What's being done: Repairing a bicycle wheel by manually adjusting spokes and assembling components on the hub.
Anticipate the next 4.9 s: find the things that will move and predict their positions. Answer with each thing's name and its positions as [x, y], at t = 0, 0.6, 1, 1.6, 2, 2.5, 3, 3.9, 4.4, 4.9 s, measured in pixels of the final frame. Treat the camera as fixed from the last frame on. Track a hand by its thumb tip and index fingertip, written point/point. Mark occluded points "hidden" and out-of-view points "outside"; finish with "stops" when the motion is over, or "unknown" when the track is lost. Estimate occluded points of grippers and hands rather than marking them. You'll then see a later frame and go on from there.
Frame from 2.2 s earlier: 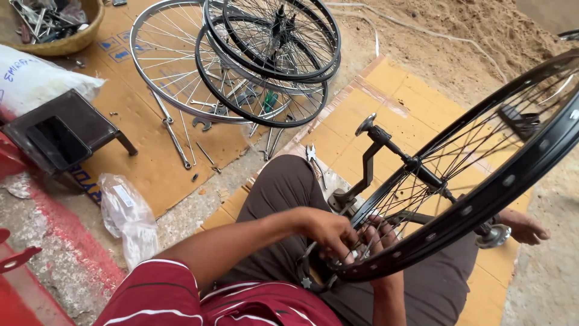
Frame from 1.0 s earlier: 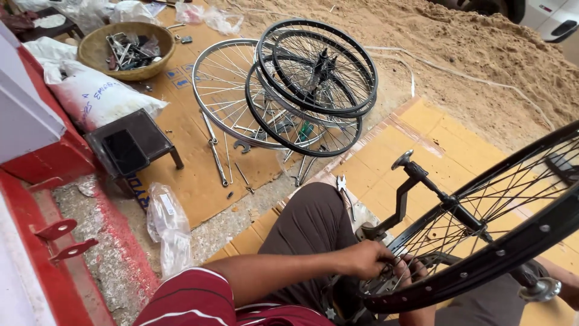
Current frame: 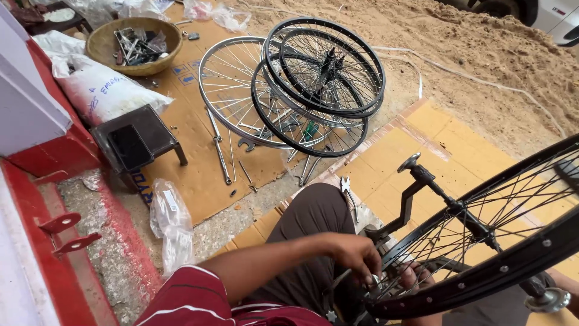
black spoked bicycle wheel: [478, 226] [486, 227] [485, 230] [481, 231] [481, 228] [483, 230] [492, 228] [467, 213] [481, 237] [364, 189]
left hand: [372, 281]/[379, 278] [373, 278]/[386, 272] [371, 294]/[363, 287] [373, 288]/[381, 276] [371, 288]/[373, 279] [367, 287]/[381, 292] [441, 170]/[458, 162] [442, 170]/[446, 164] [445, 172]/[465, 167] [407, 183]/[412, 176]
right hand: [409, 269]/[408, 269] [409, 270]/[410, 266] [408, 271]/[410, 268] [401, 275]/[406, 271] [398, 269]/[402, 267] [403, 269]/[404, 266] [413, 266]/[390, 269] [551, 169]/[518, 171] [403, 293]/[409, 277] [373, 272]/[373, 269]

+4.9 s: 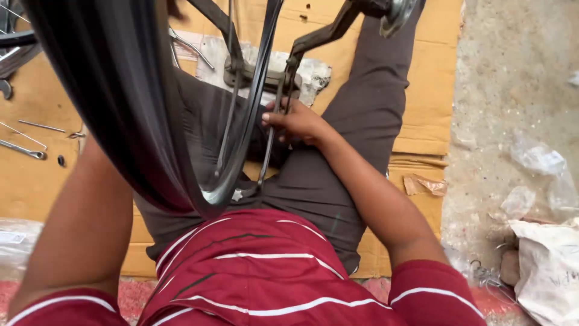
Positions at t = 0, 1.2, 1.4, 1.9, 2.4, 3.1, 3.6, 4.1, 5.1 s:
black spoked bicycle wheel: [172, 54] [208, 52] [206, 47] [205, 56] [206, 61] [206, 62] [201, 82] [181, 66] outside
small round metal spoke wrench: hidden hidden hidden hidden hidden hidden hidden [153, 180] [224, 148]
left hand: outside [238, 160]/[240, 133] [235, 166]/[240, 139] [235, 166]/[238, 142] [235, 162]/[238, 138] [237, 162]/[238, 142] [209, 196]/[201, 179] [189, 172]/[193, 167] [249, 147]/[261, 145]
right hand: [265, 114]/[267, 110] [269, 99]/[273, 102] [267, 98]/[272, 101] [268, 100]/[272, 103] [267, 100]/[271, 103] [267, 100]/[271, 103] [268, 102]/[273, 107] [264, 103]/[273, 108] [258, 94]/[261, 55]

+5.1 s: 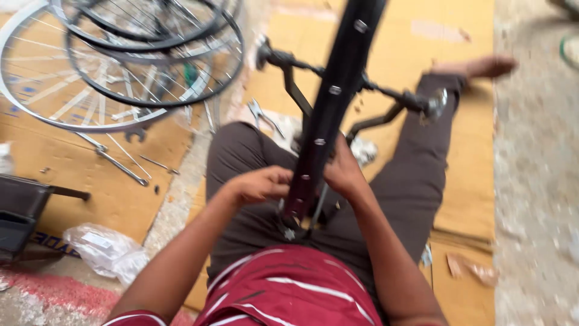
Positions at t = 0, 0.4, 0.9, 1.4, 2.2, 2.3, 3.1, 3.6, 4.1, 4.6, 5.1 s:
black spoked bicycle wheel: [337, 86] [362, 76] [359, 83] [353, 75] [350, 78] [348, 79] [349, 81] [346, 78] [346, 75] [323, 111] [350, 82]
small round metal spoke wrench: [280, 191] [297, 187] hidden hidden hidden hidden [296, 190] [308, 180] [303, 190] hidden hidden
left hand: [298, 195]/[307, 195] [305, 194]/[294, 183] [308, 206]/[312, 195] [299, 170]/[304, 159] [306, 192]/[307, 174] [304, 195]/[305, 181] [297, 195]/[315, 190] [309, 202]/[315, 189] [303, 200]/[318, 191] [303, 182]/[307, 168] [306, 184]/[311, 173]
right hand: [312, 155]/[320, 128] [305, 155]/[315, 136] [317, 148]/[318, 140] [316, 144]/[317, 135] [318, 151]/[318, 139] [318, 149]/[317, 139] [314, 153]/[315, 143] [314, 148]/[317, 141] [315, 146]/[317, 140] [323, 144]/[324, 130] [323, 147]/[326, 135]

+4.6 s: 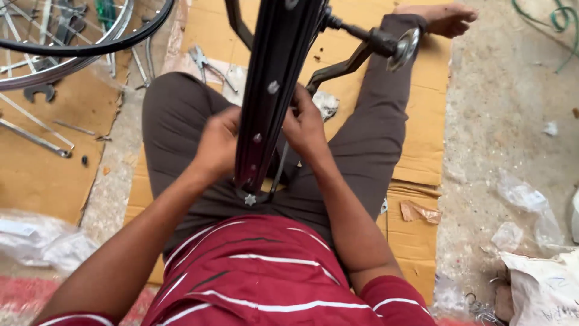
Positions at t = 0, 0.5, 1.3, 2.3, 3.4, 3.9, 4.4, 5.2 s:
black spoked bicycle wheel: [279, 59] [309, 25] [305, 18] [297, 16] [297, 15] [199, 91] [177, 89] [205, 90]
left hand: [259, 144]/[263, 128] [263, 146]/[269, 133] [266, 159]/[281, 155] [269, 170]/[272, 152] outside unknown
right hand: [279, 100]/[281, 83] [280, 103]/[284, 89] [275, 103]/[281, 93] [274, 106]/[274, 94] [280, 113]/[279, 100] [331, 110]/[316, 118] [251, 155]/[260, 153] [248, 143]/[252, 144]

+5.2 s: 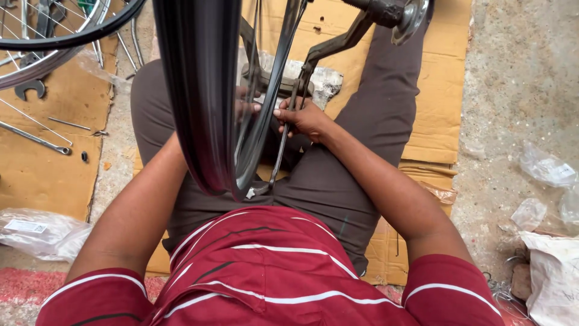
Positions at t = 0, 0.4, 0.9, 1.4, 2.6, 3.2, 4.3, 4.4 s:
black spoked bicycle wheel: [226, 59] [222, 48] [228, 39] [226, 50] [228, 45] [216, 52] [205, 87] [203, 87]
small round metal spoke wrench: hidden hidden hidden hidden hidden [236, 172] [248, 144] [248, 145]
left hand: [258, 108]/[257, 99] [247, 119]/[245, 95] [239, 164]/[248, 139] [243, 163]/[248, 142] [244, 163]/[248, 142] [240, 174]/[250, 147] [239, 149]/[234, 127] [240, 149]/[237, 128]
right hand: [275, 111]/[280, 113] [276, 107]/[281, 108] [276, 103]/[281, 104] [275, 105]/[280, 106] [276, 105]/[281, 107] [275, 106]/[280, 106] [256, 173]/[255, 154] [256, 173]/[254, 157]

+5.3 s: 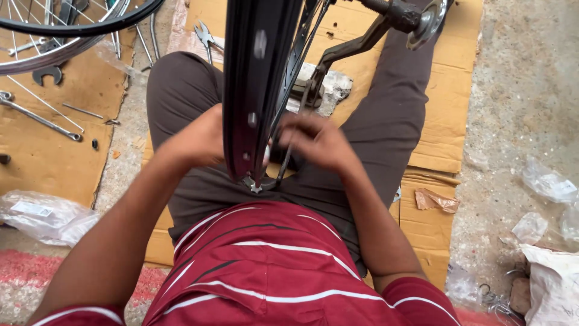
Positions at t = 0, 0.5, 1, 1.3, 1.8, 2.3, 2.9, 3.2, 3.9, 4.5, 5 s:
black spoked bicycle wheel: [267, 59] outside outside outside outside outside outside outside [240, 77] [197, 105] [200, 87]
small round metal spoke wrench: hidden hidden [264, 136] [278, 127] hidden hidden hidden hidden hidden hidden hidden
left hand: [269, 166]/[276, 151] [250, 105]/[260, 93] [260, 140]/[276, 130] [275, 133]/[267, 122] outside outside outside outside [246, 89]/[253, 91] [270, 100]/[272, 92] [265, 113]/[259, 88]
right hand: [285, 138]/[282, 126] [286, 100]/[279, 90] [278, 98]/[278, 92] [284, 93]/[282, 84] [299, 101]/[288, 111] outside [308, 124]/[313, 126] [299, 117]/[297, 122] [282, 110]/[285, 106] [286, 108]/[292, 112] [287, 104]/[293, 109]

